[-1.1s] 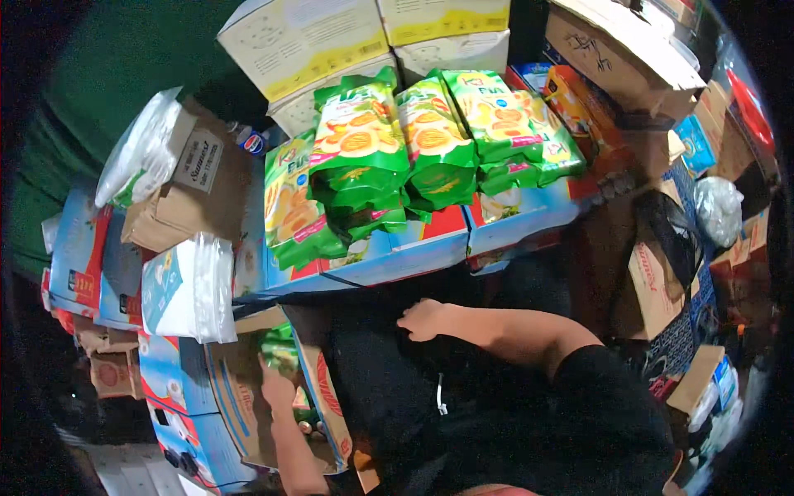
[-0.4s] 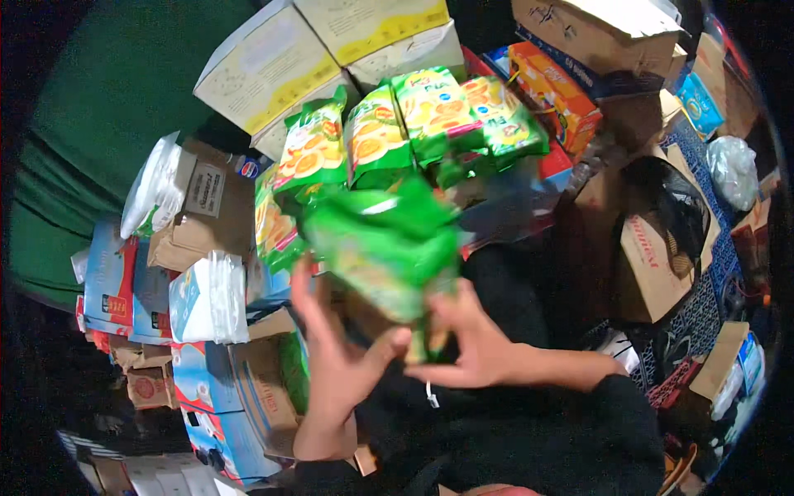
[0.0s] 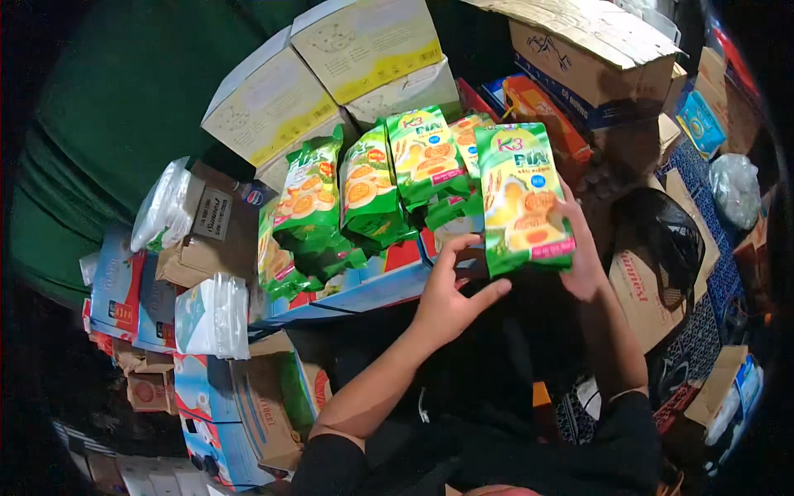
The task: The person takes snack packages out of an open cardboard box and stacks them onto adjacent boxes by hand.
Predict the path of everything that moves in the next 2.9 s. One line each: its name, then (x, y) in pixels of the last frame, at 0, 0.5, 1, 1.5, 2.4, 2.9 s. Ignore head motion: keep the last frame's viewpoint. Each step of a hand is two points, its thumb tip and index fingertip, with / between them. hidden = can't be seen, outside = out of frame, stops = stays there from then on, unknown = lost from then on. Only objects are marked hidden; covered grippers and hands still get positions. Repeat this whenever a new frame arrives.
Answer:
green pia cake snack package: (524, 198) (494, 145) (485, 130) stops
left hand: (506, 287)/(476, 235) (510, 231)/(476, 196) (409, 357)/(403, 337) (391, 346)/(386, 348) (398, 340)/(390, 337) (400, 350)/(391, 349)
right hand: (558, 198)/(543, 172) (518, 134)/(510, 131) (536, 178)/(534, 163) (489, 326)/(484, 321) (496, 316)/(481, 313) (315, 243)/(318, 266)

